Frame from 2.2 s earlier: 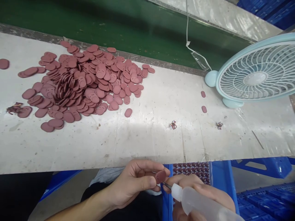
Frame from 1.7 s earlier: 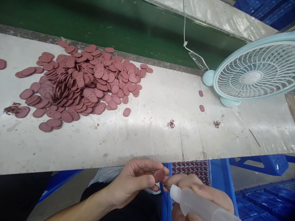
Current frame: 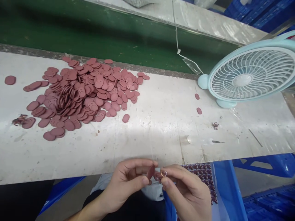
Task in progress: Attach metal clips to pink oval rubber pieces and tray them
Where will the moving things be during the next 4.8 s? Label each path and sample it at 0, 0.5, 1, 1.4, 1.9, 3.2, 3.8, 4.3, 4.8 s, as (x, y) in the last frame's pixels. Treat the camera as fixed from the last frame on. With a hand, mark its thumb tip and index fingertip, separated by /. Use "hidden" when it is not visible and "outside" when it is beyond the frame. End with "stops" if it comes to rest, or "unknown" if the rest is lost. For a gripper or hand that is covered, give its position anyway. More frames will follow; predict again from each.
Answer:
translucent glue bottle with needle tip: (199, 141) (199, 141) (199, 141) (199, 141) (199, 141) (199, 141) (199, 141) (204, 142) (203, 161)
pink oval rubber piece: (151, 172) (153, 173) (154, 173) (155, 172) (157, 174) hidden hidden hidden hidden
pink oval rubber piece: (126, 118) (126, 118) (126, 118) (126, 118) (126, 118) (126, 118) (138, 136) (152, 158) (160, 175)
maroon metal clip with ring: hidden hidden hidden hidden hidden (190, 189) (168, 146) stops
left hand: (149, 178)/(152, 163) (153, 183)/(151, 169) (153, 179)/(151, 182) (153, 177)/(152, 180) (156, 181)/(154, 182) (133, 162)/(135, 160) (132, 125)/(131, 121) (152, 158)/(150, 151) (157, 174)/(159, 167)
right hand: (162, 176)/(160, 172) (158, 178)/(157, 172) (159, 176)/(157, 173) (159, 176)/(159, 171) (163, 175)/(162, 170) (201, 195)/(199, 190) (177, 154)/(175, 147) (222, 142)/(205, 137) unknown

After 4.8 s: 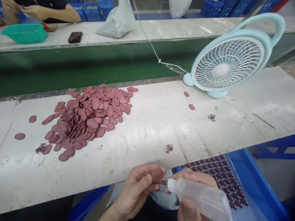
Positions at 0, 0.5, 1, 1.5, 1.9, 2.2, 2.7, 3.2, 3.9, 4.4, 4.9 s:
translucent glue bottle with needle tip: (195, 155) (189, 193) (190, 195) (192, 198) (193, 194) (194, 194) (191, 194) (207, 176) (195, 136) stops
pink oval rubber piece: (157, 175) (153, 175) (154, 176) (155, 176) (155, 177) (155, 177) (154, 177) (155, 179) (145, 169) (144, 169) (149, 174)
maroon metal clip with ring: (169, 148) (169, 148) (169, 148) (169, 148) (169, 148) (169, 148) (169, 148) (169, 148) (169, 148) (169, 149) (155, 174)
left hand: (154, 175)/(156, 168) (151, 177)/(155, 169) (151, 177)/(155, 170) (152, 178)/(156, 170) (152, 178)/(156, 169) (152, 177)/(156, 170) (153, 179)/(157, 171) (152, 181)/(158, 172) (141, 169)/(146, 163) (140, 169)/(144, 163) (147, 178)/(147, 167)

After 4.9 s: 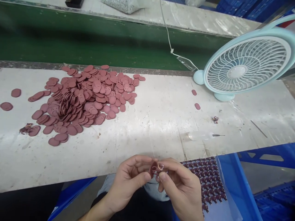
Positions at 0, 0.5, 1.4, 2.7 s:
pink oval rubber piece: (153, 169) (154, 169) (155, 167) (156, 161)
maroon metal clip with ring: (158, 169) (158, 171) (159, 167) (161, 160)
left hand: (151, 173)/(151, 162) (154, 174)/(151, 176) (152, 170)/(153, 176) (151, 162)/(152, 165)
right hand: (161, 174)/(159, 167) (159, 174)/(157, 167) (161, 172)/(159, 165) (163, 166)/(161, 157)

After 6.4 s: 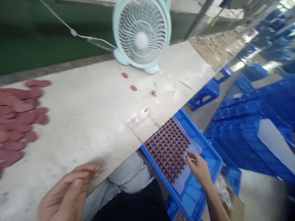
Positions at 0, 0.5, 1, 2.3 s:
right hand: (185, 155)/(186, 153) outside unknown

